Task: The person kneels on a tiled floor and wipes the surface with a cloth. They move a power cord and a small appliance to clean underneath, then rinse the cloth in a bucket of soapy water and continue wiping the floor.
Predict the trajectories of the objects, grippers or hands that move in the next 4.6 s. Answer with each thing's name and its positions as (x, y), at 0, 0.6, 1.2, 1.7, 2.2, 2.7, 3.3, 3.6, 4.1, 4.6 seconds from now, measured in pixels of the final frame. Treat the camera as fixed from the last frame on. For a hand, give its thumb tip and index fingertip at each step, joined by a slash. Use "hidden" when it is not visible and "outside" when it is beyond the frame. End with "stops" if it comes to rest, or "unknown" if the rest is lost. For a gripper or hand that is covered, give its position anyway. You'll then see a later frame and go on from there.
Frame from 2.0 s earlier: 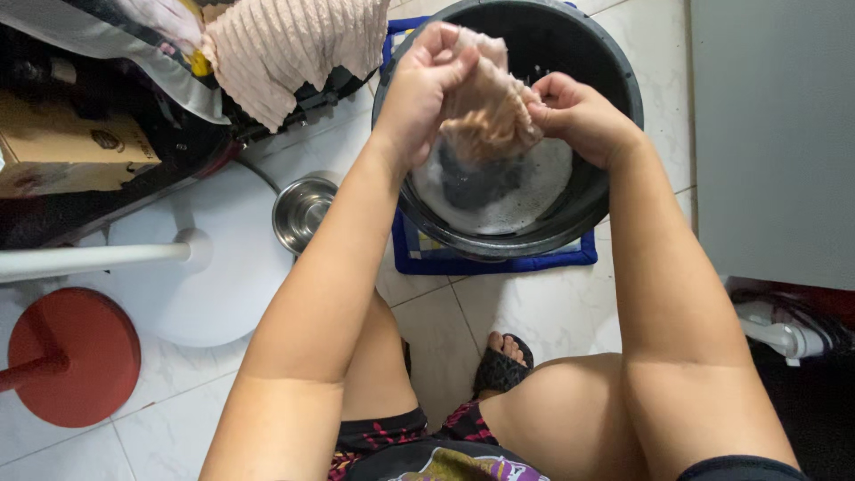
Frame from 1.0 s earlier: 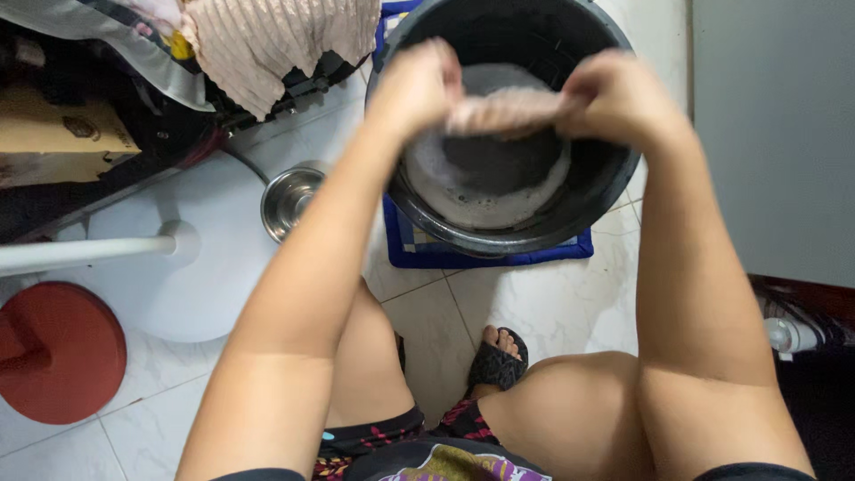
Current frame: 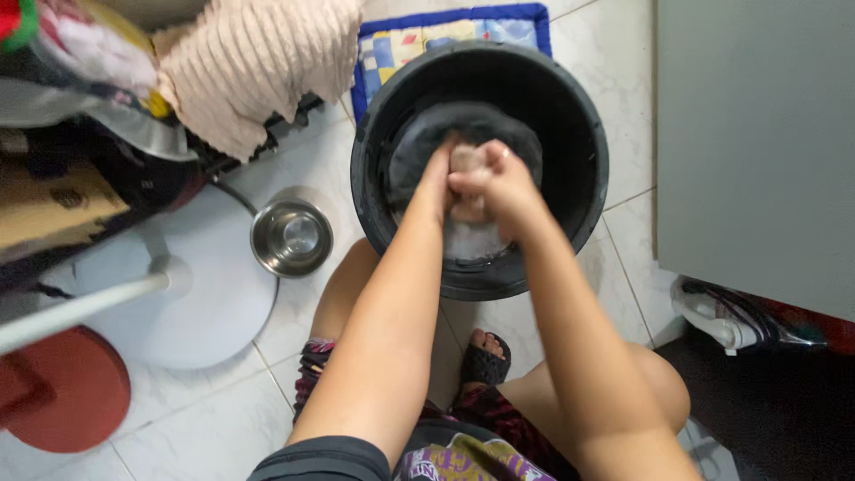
pale pink ribbed cloth: (468, 180) (463, 160) (465, 176) (462, 161) (467, 184) (473, 188) (462, 163) (467, 157) (463, 187) (458, 159)
left hand: (455, 136)/(470, 137) (461, 137)/(478, 144) (446, 151)/(445, 167) (463, 131)/(479, 142) (450, 136)/(457, 146) (463, 170)/(458, 174) (465, 137)/(482, 153) (463, 143)/(480, 157) (442, 164)/(444, 179) (463, 144)/(479, 154)
right hand: (457, 178)/(465, 165) (456, 166)/(460, 155) (469, 185)/(481, 160) (434, 165)/(454, 159) (482, 152)/(491, 165) (475, 204)/(479, 169) (439, 166)/(455, 168) (462, 164)/(468, 156) (466, 190)/(480, 163) (434, 169)/(456, 160)

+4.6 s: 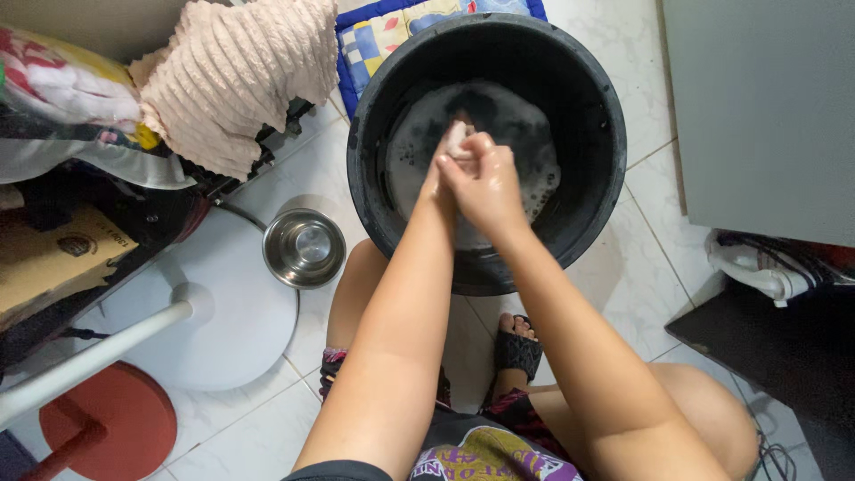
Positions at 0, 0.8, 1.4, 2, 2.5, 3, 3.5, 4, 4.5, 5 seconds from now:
pale pink ribbed cloth: (461, 143) (473, 143) (467, 143) (475, 145) (475, 184) (469, 164) (472, 161) (458, 144) (462, 149) (467, 144)
left hand: (463, 126)/(481, 133) (439, 127)/(424, 139) (465, 124)/(473, 127) (448, 117)/(456, 122) (449, 203)/(438, 179) (439, 160)/(430, 145) (463, 145)/(471, 141) (488, 141)/(494, 140) (432, 123)/(423, 133) (454, 114)/(471, 125)
right hand: (437, 159)/(459, 145) (469, 176)/(497, 164) (447, 164)/(465, 141) (494, 133)/(502, 127) (515, 184)/(502, 167) (490, 197)/(476, 145) (469, 156)/(480, 146) (441, 151)/(450, 151) (466, 174)/(483, 136) (462, 163)/(473, 152)

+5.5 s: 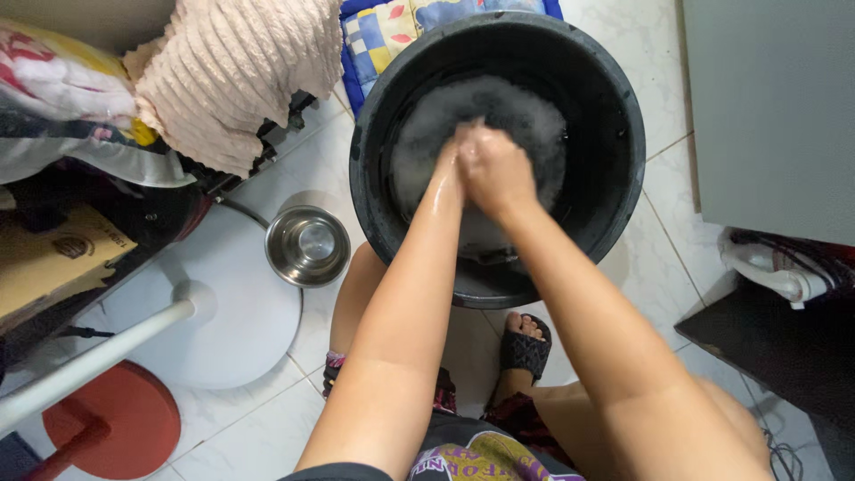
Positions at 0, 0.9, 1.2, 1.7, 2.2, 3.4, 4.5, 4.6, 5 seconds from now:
pale pink ribbed cloth: (469, 142) (504, 98) (498, 115) (499, 120) (504, 149) (491, 142) (529, 168) stops
left hand: (477, 117)/(493, 131) (491, 96)/(488, 78) (466, 154)/(430, 101) (490, 131)/(485, 89) (503, 157)/(504, 140) (474, 122)/(464, 130) (532, 168)/(533, 165) stops
right hand: (466, 144)/(468, 138) (489, 145)/(480, 133) (537, 126)/(544, 89) (559, 92)/(514, 103) (527, 118)/(542, 101) (528, 106)/(524, 105) (509, 128)/(483, 125) stops

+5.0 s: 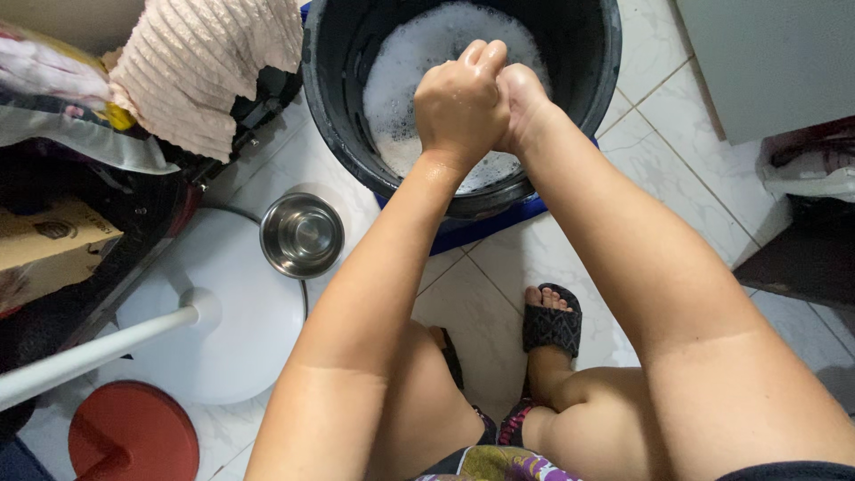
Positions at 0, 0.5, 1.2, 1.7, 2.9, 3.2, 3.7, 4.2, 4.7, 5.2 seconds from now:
pale pink ribbed cloth: (501, 91) (501, 92) (500, 92) (491, 36) (685, 282) outside outside outside outside outside
left hand: (495, 75)/(494, 67) (496, 72)/(495, 66) (491, 74)/(493, 69) (494, 43)/(467, 18) (658, 349)/(624, 294) outside outside outside unknown
right hand: (476, 62)/(454, 63) (472, 62)/(457, 63) (469, 60)/(462, 63) outside/(517, 10) (668, 363)/(674, 298) outside outside outside outside outside

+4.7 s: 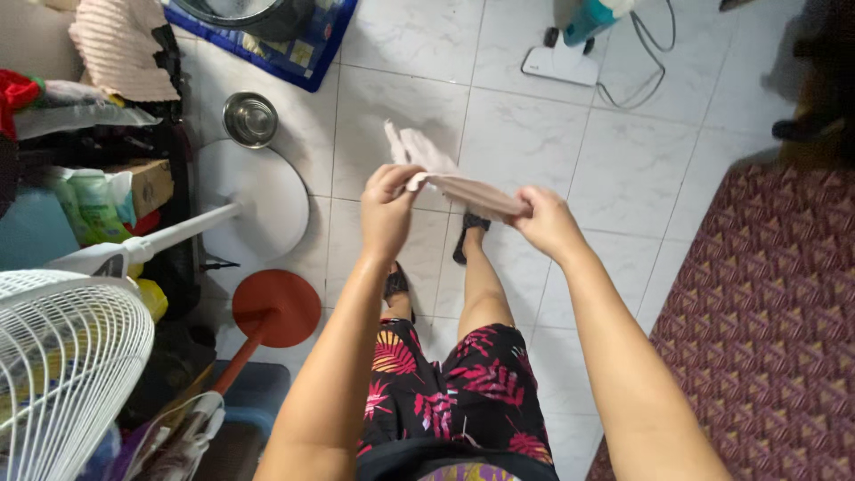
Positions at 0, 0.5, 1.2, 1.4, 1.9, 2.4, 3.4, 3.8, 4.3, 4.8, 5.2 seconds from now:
pale pink ribbed cloth: (452, 180) (475, 222) (483, 196) (490, 195) (501, 135) (606, 213) (492, 205) (585, 231) (485, 208) (566, 221) (547, 212)
left hand: (420, 182)/(421, 173) (440, 190)/(445, 185) (458, 174)/(460, 165) (456, 176)/(464, 155) (462, 184)/(457, 164) (460, 190)/(452, 171) (453, 217)/(444, 199) (462, 220)/(455, 202) (462, 222)/(455, 204) (474, 221)/(468, 203) (471, 221)/(465, 204)
right hand: (509, 220)/(519, 202) (524, 234)/(529, 223) (503, 228)/(510, 210) (479, 212)/(477, 197) (471, 138)/(476, 118) (599, 199)/(617, 196) (475, 204)/(479, 187) (578, 217)/(595, 211) (464, 216)/(467, 197) (547, 211)/(558, 198) (527, 205)/(533, 192)

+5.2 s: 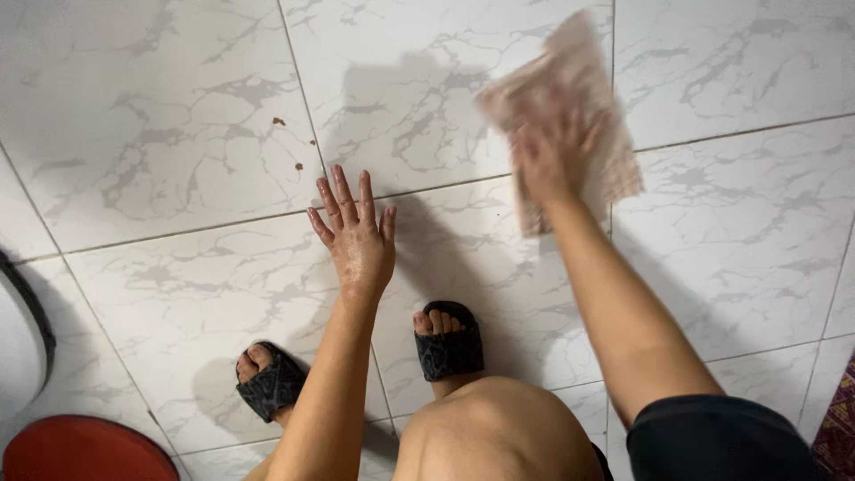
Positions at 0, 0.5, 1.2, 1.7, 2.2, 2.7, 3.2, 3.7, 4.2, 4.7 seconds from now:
pale pink ribbed cloth: (564, 131) (614, 128) (360, 209) (659, 210) (526, 206) (404, 61) (299, 304) (417, 109) (288, 363) (171, 290)
left hand: (390, 208)/(364, 173) (387, 213)/(360, 178) (319, 231)/(280, 203) (405, 202)/(378, 163) (336, 222)/(300, 193) (255, 299)/(209, 290) (235, 324)/(187, 322) (142, 369)/(89, 341) (161, 401)/(107, 398) (123, 412)/(65, 420)
right hand: (513, 130)/(517, 93) (580, 123)/(591, 85) (341, 241)/(320, 203) (622, 207)/(651, 177) (473, 223)/(483, 178) (352, 59)/(356, 2) (282, 346)/(244, 331) (390, 149)/(369, 94) (318, 407)/(291, 411) (171, 319)/(132, 299)

